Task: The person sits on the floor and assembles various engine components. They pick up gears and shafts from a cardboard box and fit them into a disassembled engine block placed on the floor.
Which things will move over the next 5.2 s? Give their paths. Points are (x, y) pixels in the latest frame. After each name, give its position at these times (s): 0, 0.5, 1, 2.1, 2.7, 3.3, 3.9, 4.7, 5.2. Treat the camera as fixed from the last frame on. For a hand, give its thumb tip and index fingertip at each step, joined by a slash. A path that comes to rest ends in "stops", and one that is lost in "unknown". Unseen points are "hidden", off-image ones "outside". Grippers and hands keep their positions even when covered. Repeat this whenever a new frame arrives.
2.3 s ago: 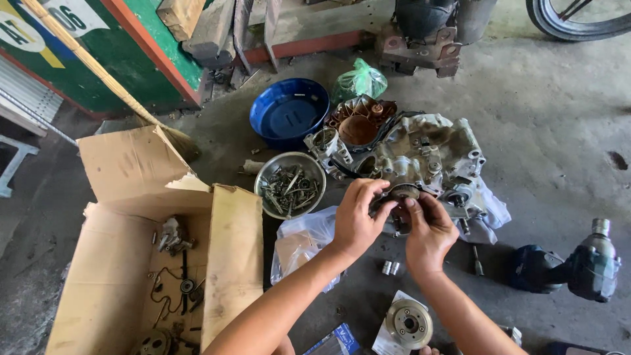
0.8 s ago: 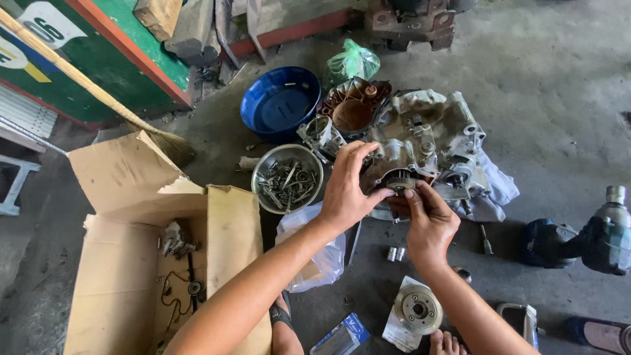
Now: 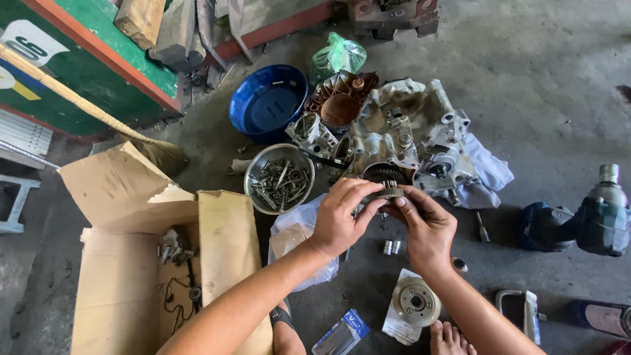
small steel double gear: (390, 190) (385, 192) (380, 182) (406, 178) (401, 189) (413, 178) (411, 182) stops
large dark toothed gear: (383, 175) (383, 175) (383, 175) (383, 175) (383, 175) (376, 184) (374, 188) stops
left hand: (382, 200)/(378, 184) (376, 200)/(372, 190) (371, 189)/(368, 179) (367, 209)/(365, 209) (373, 202)/(383, 208) (372, 183)/(386, 194) (370, 190)/(387, 201) stops
right hand: (402, 201)/(400, 188) (398, 204)/(396, 193) (394, 204)/(395, 184) (416, 188)/(420, 177) (409, 201)/(407, 192) (420, 191)/(421, 180) (421, 194)/(421, 183) (424, 194)/(421, 192) (411, 195)/(417, 182)

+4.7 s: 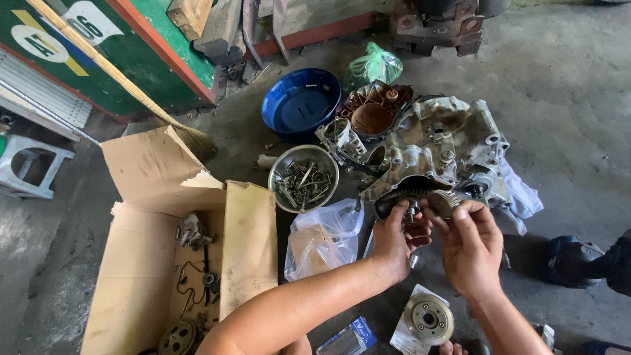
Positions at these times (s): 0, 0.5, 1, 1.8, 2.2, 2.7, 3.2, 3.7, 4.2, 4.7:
small steel double gear: (443, 203) (446, 202) (429, 194) (419, 193) (417, 189) (413, 187) (413, 188) (417, 192) stops
large dark toothed gear: (408, 200) (407, 200) (405, 199) (401, 203) (399, 201) stops
left hand: (402, 202)/(417, 217) (402, 201)/(417, 214) (402, 203)/(414, 215) (399, 206)/(409, 215) (400, 205)/(408, 211) (400, 204)/(403, 216) (402, 206)/(409, 216) (403, 208)/(412, 216) (402, 202)/(405, 209) (402, 197)/(409, 196)
right hand: (462, 211)/(458, 209) (448, 210)/(455, 198) (423, 205)/(447, 198) (407, 196)/(428, 198) (410, 192)/(430, 198) (412, 190)/(429, 196) (412, 191)/(430, 203) (415, 186)/(432, 196) (414, 183)/(431, 195) (411, 184)/(425, 183)

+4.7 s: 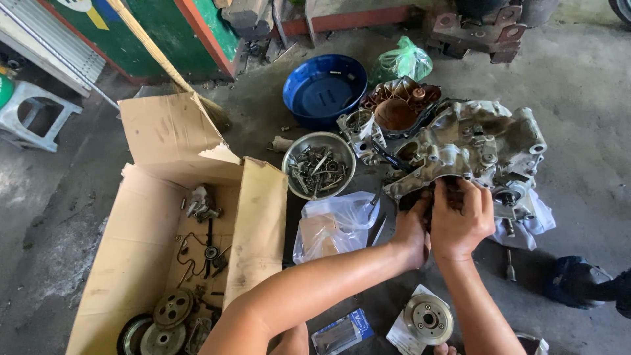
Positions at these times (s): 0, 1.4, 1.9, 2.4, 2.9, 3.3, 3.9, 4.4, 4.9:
short steel shaft pin: hidden hidden hidden (214, 243) (368, 263) (451, 214) (453, 196) (444, 188) hidden
left hand: (426, 195)/(432, 194) (169, 244)/(175, 248) (222, 267)/(223, 263) (220, 249)/(224, 244) (370, 277)/(375, 269) (429, 266)/(430, 247) (410, 261)/(412, 250) (414, 193)/(422, 144) (418, 198)/(424, 136)

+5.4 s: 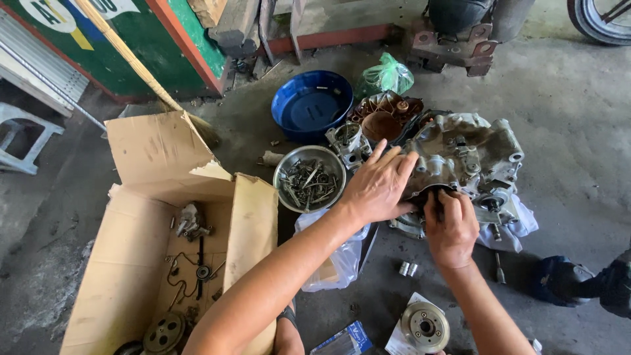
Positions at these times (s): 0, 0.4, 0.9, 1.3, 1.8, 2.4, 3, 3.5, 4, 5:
large dark toothed gear: (418, 201) (418, 201) (432, 201) (438, 199) (436, 199) (435, 200) (429, 205) stops
left hand: (411, 210)/(415, 149) (425, 208)/(434, 148) (442, 198)/(444, 190) (435, 197)/(452, 193) (447, 199)/(447, 193) (440, 198)/(447, 188) (417, 207)/(430, 155) (411, 197)/(436, 176) stops
right hand: (431, 197)/(439, 193) (435, 200)/(447, 192) (440, 237)/(448, 213) (432, 238)/(447, 209) (431, 239)/(444, 208) (431, 244)/(444, 213) (430, 243)/(438, 216) (422, 227)/(435, 209) stops

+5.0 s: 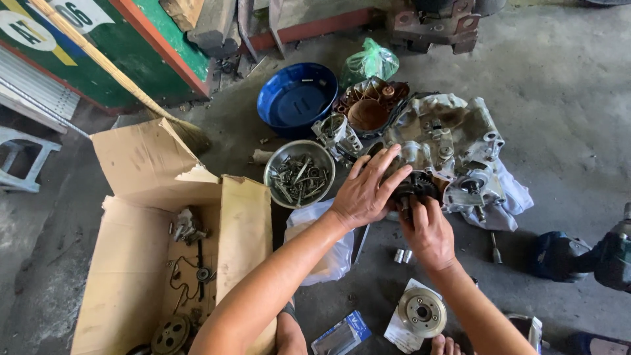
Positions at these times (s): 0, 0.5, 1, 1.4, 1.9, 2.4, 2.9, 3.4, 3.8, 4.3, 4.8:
small bottle with black nozzle: (472, 281) (472, 281) (472, 281) (472, 281) (472, 281) (472, 281) (472, 281) (482, 278) (489, 275) (480, 277) (444, 235)
left hand: (387, 187)/(408, 165) (391, 199)/(407, 162) (397, 197)/(405, 159) (404, 198)/(403, 156) (400, 199)/(405, 153) (399, 195)/(405, 152) (379, 260)/(383, 241) (272, 267)/(267, 253) (265, 278)/(264, 265) (377, 241)/(384, 214) (384, 213)/(398, 192)
right hand: (402, 213)/(413, 199) (411, 221)/(418, 200) (415, 226)/(415, 210) (420, 220)/(424, 204) (419, 210)/(418, 210) (418, 208)/(417, 208) (419, 313)/(433, 279) (453, 284)/(464, 268) (490, 273)/(507, 283) (476, 272)/(507, 287) (450, 244)/(466, 225)

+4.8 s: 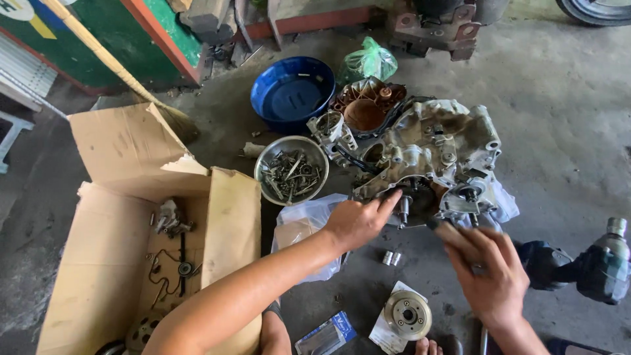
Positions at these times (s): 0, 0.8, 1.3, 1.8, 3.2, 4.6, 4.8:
small bottle with black nozzle: (454, 237) (429, 211) (441, 214) (423, 207) (456, 267) (462, 269) (474, 275)
left hand: (385, 212)/(400, 191) (389, 221)/(397, 189) (384, 219)/(398, 191) (385, 224)/(384, 194) (405, 222)/(396, 196) (393, 194)/(415, 211) (391, 194)/(398, 212)
right hand: (450, 245)/(468, 228) (435, 223)/(441, 204) (438, 222)/(445, 203) (428, 220)/(432, 200) (450, 279)/(461, 266) (454, 280)/(466, 270) (461, 277)/(477, 271)

